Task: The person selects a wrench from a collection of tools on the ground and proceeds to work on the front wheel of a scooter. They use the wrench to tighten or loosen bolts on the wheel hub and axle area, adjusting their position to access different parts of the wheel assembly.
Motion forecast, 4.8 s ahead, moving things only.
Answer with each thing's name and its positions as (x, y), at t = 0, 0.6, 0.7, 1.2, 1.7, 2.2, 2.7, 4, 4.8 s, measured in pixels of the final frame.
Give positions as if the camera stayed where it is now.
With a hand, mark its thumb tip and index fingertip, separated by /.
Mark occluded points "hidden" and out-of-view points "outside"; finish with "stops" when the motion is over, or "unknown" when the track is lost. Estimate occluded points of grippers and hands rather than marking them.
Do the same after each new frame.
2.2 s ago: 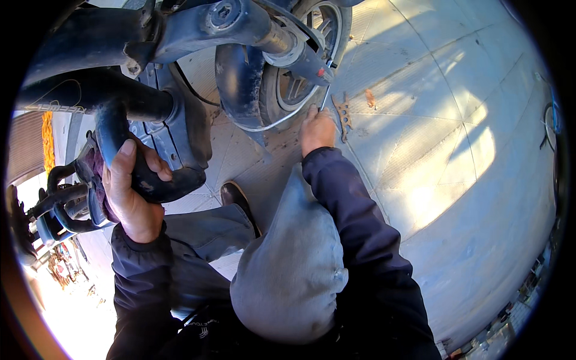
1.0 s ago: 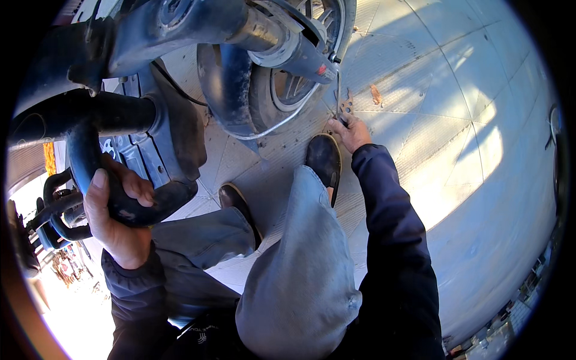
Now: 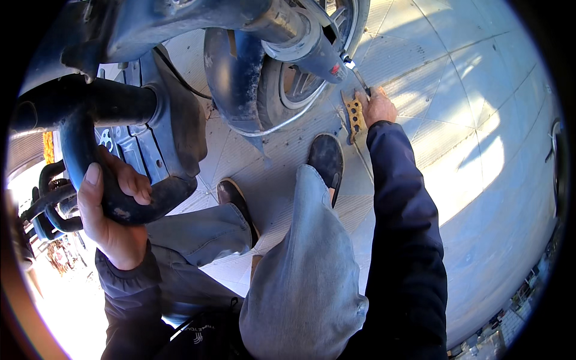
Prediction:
silver offset ring wrench: (360, 79) (347, 97) (345, 101) (340, 100) (360, 72) (366, 46) (377, 47) (359, 109) (342, 99)
right hand: (360, 93)/(372, 97) (336, 127)/(345, 130) (331, 131)/(340, 136) (327, 132)/(331, 138) (362, 83)/(369, 81) (378, 34)/(376, 34) (399, 24)/(398, 32) (360, 139)/(352, 130) (333, 133)/(342, 115)

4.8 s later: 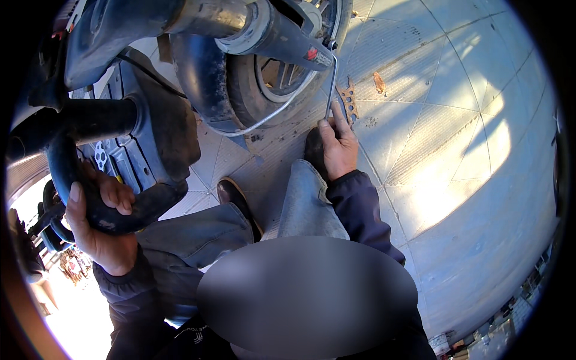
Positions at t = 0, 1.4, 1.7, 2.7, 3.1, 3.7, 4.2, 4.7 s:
silver offset ring wrench: (332, 87) (352, 54) (353, 31) (376, 81) (345, 95) (327, 91) stops
right hand: (325, 124)/(334, 104) (360, 62)/(366, 61) (371, 27)/(376, 22) (387, 101)/(382, 107) (349, 119)/(335, 138) (326, 113)/(313, 132) (323, 110)/(314, 127) (317, 122)/(320, 124)

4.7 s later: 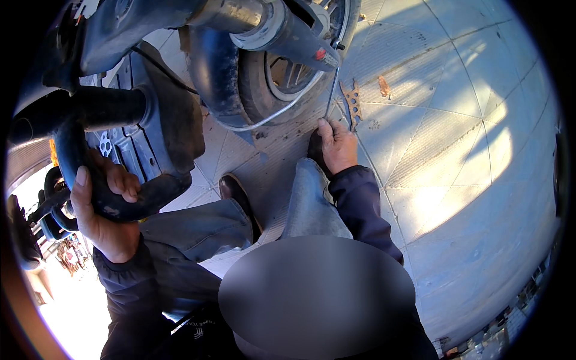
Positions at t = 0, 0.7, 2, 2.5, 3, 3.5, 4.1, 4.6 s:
silver offset ring wrench: (333, 90) (347, 75) (369, 86) (345, 88) (333, 86) (332, 82) (335, 87) (344, 80)
right hand: (321, 121)/(324, 124) (346, 93)/(356, 91) (360, 100)/(363, 108) (339, 106)/(333, 102) (325, 109)/(330, 95) (322, 103)/(328, 90) (325, 115)/(329, 110) (339, 102)/(344, 99)

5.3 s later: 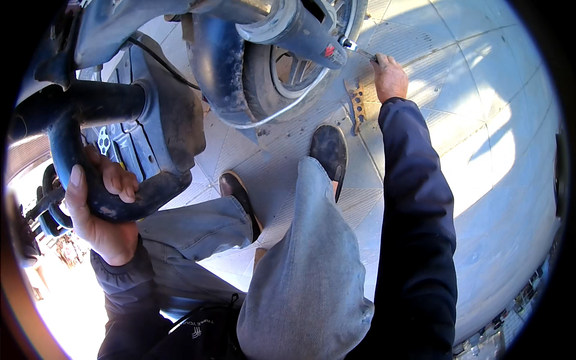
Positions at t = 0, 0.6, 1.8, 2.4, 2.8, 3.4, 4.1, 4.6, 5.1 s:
silver offset ring wrench: (364, 53) (371, 65) (350, 104) (345, 91) (341, 93) (342, 87) (347, 78) (362, 54) (357, 72)
right hand: (373, 61)/(376, 56) (373, 73)/(377, 71) (350, 131)/(336, 130) (333, 125)/(324, 122) (330, 126)/(322, 124) (331, 123)/(327, 120) (342, 105)/(347, 99) (371, 64)/(370, 54) (357, 86)/(361, 82)

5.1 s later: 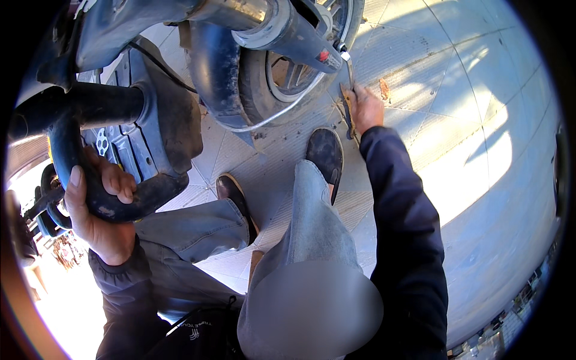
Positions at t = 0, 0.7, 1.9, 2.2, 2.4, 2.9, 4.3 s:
silver offset ring wrench: (351, 76) (339, 96) (341, 81) (347, 73) (352, 66) (356, 64) (338, 94)
right hand: (351, 90)/(355, 86) (323, 127)/(322, 137) (332, 108)/(338, 105) (343, 94)/(349, 90) (353, 80)/(357, 73) (367, 78)/(371, 73) (323, 125)/(325, 136)

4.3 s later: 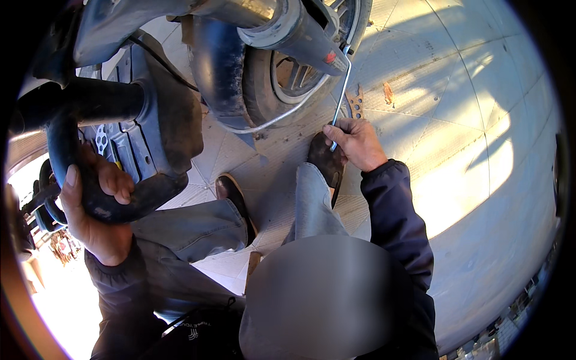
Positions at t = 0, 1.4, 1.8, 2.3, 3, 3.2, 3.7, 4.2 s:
silver offset ring wrench: (342, 96) (364, 58) (386, 77) (343, 99) (339, 97) (333, 96) (356, 71) (360, 63)
right hand: (327, 128)/(328, 139) (368, 71)/(372, 64) (373, 100)/(375, 101) (328, 132)/(327, 141) (325, 128)/(325, 135) (320, 126)/(321, 128) (356, 86)/(361, 82) (367, 73)/(371, 68)

